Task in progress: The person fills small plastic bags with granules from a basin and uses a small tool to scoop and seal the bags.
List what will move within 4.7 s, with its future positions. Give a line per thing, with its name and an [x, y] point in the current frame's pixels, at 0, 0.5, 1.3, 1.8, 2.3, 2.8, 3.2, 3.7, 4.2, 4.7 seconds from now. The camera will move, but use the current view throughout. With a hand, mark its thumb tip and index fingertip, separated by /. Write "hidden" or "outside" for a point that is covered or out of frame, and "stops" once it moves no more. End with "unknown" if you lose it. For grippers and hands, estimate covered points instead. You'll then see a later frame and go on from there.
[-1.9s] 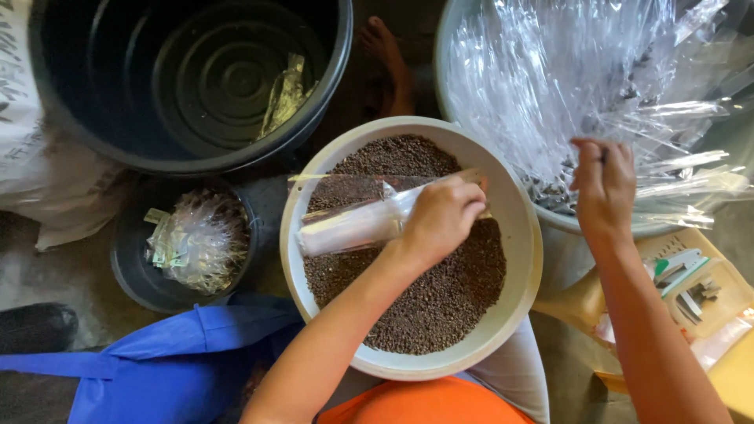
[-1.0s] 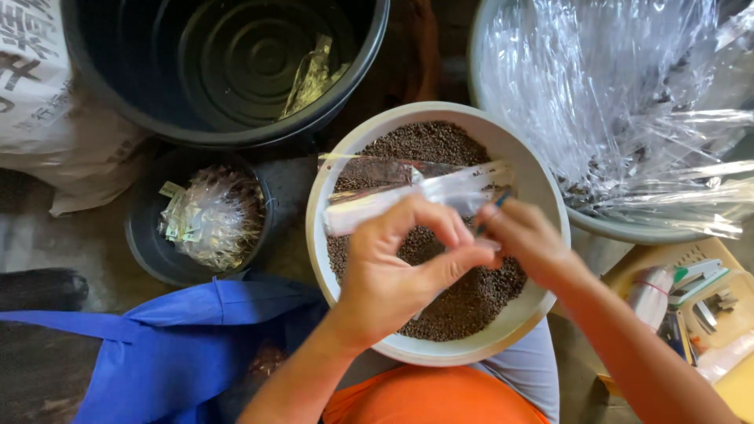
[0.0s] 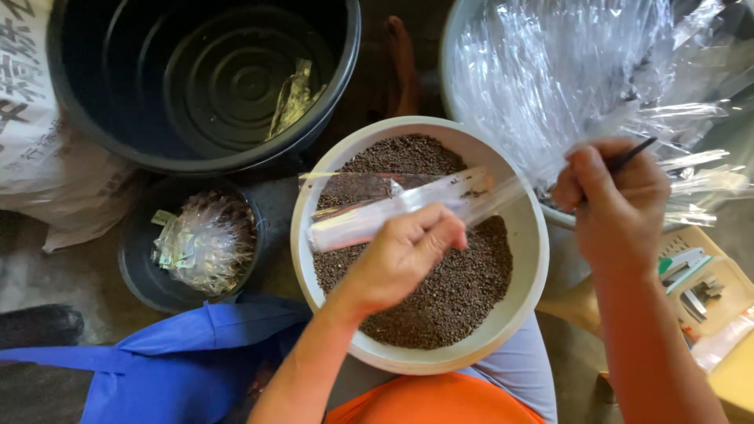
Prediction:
small dark blue spoon: [615, 163] [477, 243] [492, 244] [599, 173] [497, 216] [463, 221] [563, 189] [580, 183] [529, 202] [489, 217]
narrow clear plastic bag: [507, 194] [477, 204] [438, 200] [585, 148] hidden hidden hidden hidden hidden hidden
narrow clear plastic bag: hidden hidden hidden hidden [456, 209] [408, 267] [446, 274] [506, 207] [482, 211] [456, 211]
left hand: [458, 228]/[463, 251] [463, 235]/[480, 231] [420, 147]/[427, 154] [480, 220]/[492, 204] [480, 203]/[484, 197] [449, 257]/[421, 253] [481, 245]/[469, 216] [486, 240]/[486, 253] [473, 230]/[486, 224] [457, 214]/[462, 200]
right hand: [583, 151]/[580, 158] [487, 193]/[475, 208] [466, 233]/[460, 231] [587, 169]/[594, 169] [487, 212]/[473, 179] [453, 215]/[452, 237] [566, 180]/[542, 183] [546, 179]/[545, 185] [512, 190]/[492, 163] [450, 228]/[457, 217]

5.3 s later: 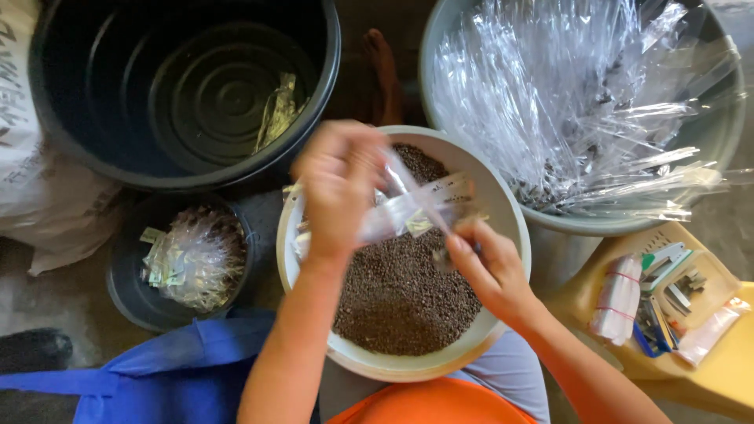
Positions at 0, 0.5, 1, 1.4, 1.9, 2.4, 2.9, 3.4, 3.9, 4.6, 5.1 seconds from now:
small dark blue spoon: [474, 246] [586, 167] [517, 191] [451, 215] [502, 199] [576, 177] [473, 211] [493, 230] [496, 234] hidden hidden
narrow clear plastic bag: [421, 198] [571, 150] hidden hidden hidden hidden hidden hidden hidden hidden hidden
narrow clear plastic bag: [398, 184] [400, 189] [425, 231] [399, 282] [412, 224] [489, 200] [451, 196] [447, 238] [438, 236] [573, 145] hidden
narrow clear plastic bag: hidden hidden hidden hidden hidden hidden hidden hidden hidden [390, 214] [446, 223]
left hand: [377, 133]/[384, 140] [467, 224]/[471, 221] [455, 235]/[439, 232] [428, 265]/[400, 262] [453, 211]/[430, 188] [441, 229]/[444, 237] [437, 228]/[455, 228] [453, 236]/[448, 231] [473, 206]/[437, 160] [467, 211]/[468, 206] [473, 205]/[481, 194]
right hand: [454, 241]/[447, 246] [570, 169]/[586, 156] [421, 230]/[414, 239] [448, 208]/[443, 223] [451, 241]/[435, 200] [550, 167]/[556, 177] [461, 198]/[468, 200] [472, 237]/[466, 245] [473, 219]/[467, 205] [567, 167]/[588, 144] [450, 218]/[443, 228]

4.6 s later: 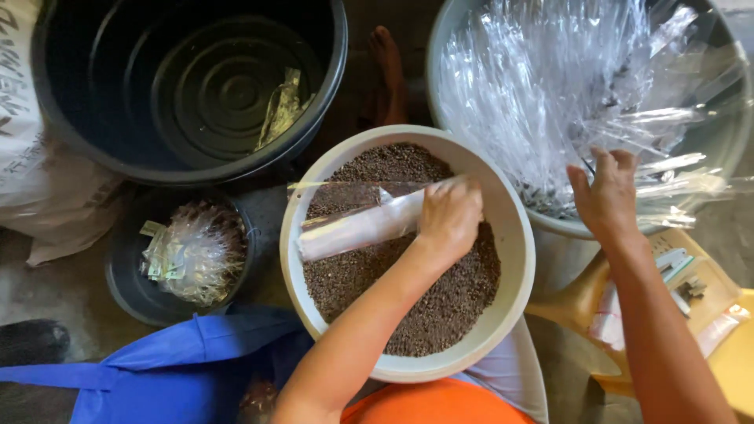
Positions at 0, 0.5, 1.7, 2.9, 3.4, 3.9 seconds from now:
small dark blue spoon: hidden hidden [493, 221] [584, 172] [480, 197] [502, 245]
narrow clear plastic bag: [395, 212] [454, 223] [441, 294] [493, 198] [467, 182] [448, 260]
left hand: [472, 211]/[473, 207] [484, 206]/[493, 195] [477, 264]/[462, 238] [447, 212]/[452, 216] [443, 225]/[460, 221] [449, 231]/[453, 235]
right hand: [573, 170]/[594, 147] [456, 218]/[448, 228] [497, 213]/[486, 221] [561, 160]/[566, 183] [471, 192]/[467, 196] [470, 251]/[473, 277]

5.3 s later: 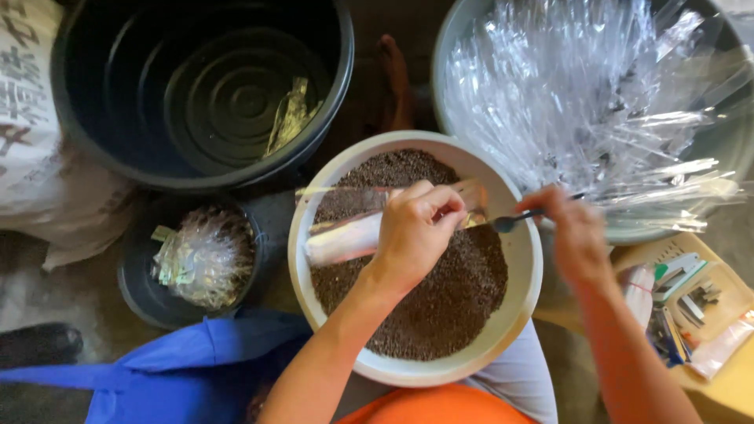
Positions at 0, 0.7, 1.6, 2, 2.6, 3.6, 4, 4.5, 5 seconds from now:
small dark blue spoon: [533, 213] [461, 228] [588, 184] [554, 207] [509, 238] [605, 185] [551, 205] [458, 240] [488, 229]
narrow clear plastic bag: [454, 218] [422, 268] [489, 218] [450, 260] [460, 244] [582, 165] hidden hidden hidden
narrow clear plastic bag: hidden hidden hidden hidden hidden [412, 218] [441, 239] [422, 234] [371, 292]
left hand: [460, 213]/[460, 214] [437, 275]/[412, 272] [467, 243]/[472, 264] [433, 236]/[449, 224] [451, 238]/[452, 235] [478, 211]/[484, 211] [478, 232]/[483, 222] [438, 229]/[435, 200] [441, 286]/[391, 260]
right hand: [556, 191]/[519, 209] [457, 218]/[450, 236] [549, 183]/[551, 181] [484, 271]/[483, 257] [479, 242]/[474, 260] [597, 174]/[570, 185] [445, 239]/[436, 233] [442, 251]/[430, 205] [435, 255]/[430, 256]

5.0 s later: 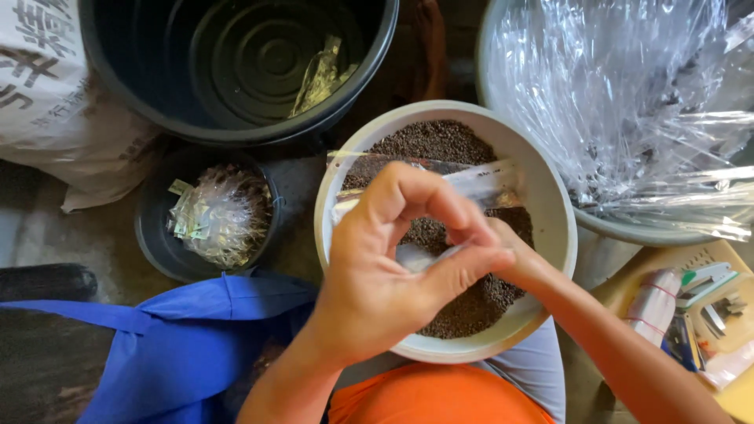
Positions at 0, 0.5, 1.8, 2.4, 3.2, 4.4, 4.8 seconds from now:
small dark blue spoon: [534, 210] [581, 198] [508, 213] [530, 236] [636, 184] [494, 215] [530, 205]
narrow clear plastic bag: [424, 257] [470, 274] [506, 187] [500, 257] [623, 156] hidden hidden
narrow clear plastic bag: hidden hidden hidden hidden [439, 195] [469, 217] [461, 249]
left hand: [502, 259]/[451, 224] [514, 246]/[494, 212] [495, 215]/[503, 223] [495, 219]/[495, 212] [508, 169]/[515, 188] [465, 233]/[436, 234] [481, 239]/[466, 231]
right hand: [459, 235]/[454, 236] [604, 192]/[574, 200] [504, 192]/[494, 202] [499, 241]/[499, 259] [621, 170]/[625, 191] [492, 208]/[471, 207] [534, 192]/[521, 205]

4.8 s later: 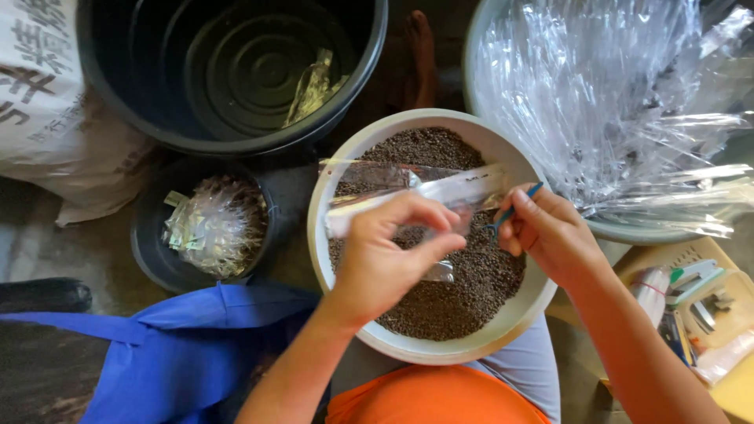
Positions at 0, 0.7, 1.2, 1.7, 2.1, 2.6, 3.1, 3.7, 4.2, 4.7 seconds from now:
small dark blue spoon: [515, 207] [543, 201] [516, 217] [528, 211] [538, 206] [554, 213] [572, 222] [493, 230] [566, 202] [620, 181]
narrow clear plastic bag: [445, 250] [471, 253] [461, 247] [448, 267] [478, 255] [439, 199] [487, 206] [465, 214] [478, 235] [607, 156]
left hand: [464, 240]/[450, 232] [487, 210]/[488, 192] [494, 204]/[494, 204] [507, 288]/[478, 275] [490, 271]/[472, 260] [508, 188]/[476, 169] [447, 186]/[450, 181] [467, 205]/[469, 193] [490, 208]/[488, 219] [492, 213]/[509, 192]
right hand: [518, 194]/[506, 208] [533, 197]/[512, 199] [507, 207]/[487, 206] [465, 243]/[454, 228] [539, 190]/[523, 208] [441, 253]/[432, 251] [543, 217]/[539, 238] [459, 234]/[461, 224] [489, 222]/[483, 214] [607, 175]/[613, 179]

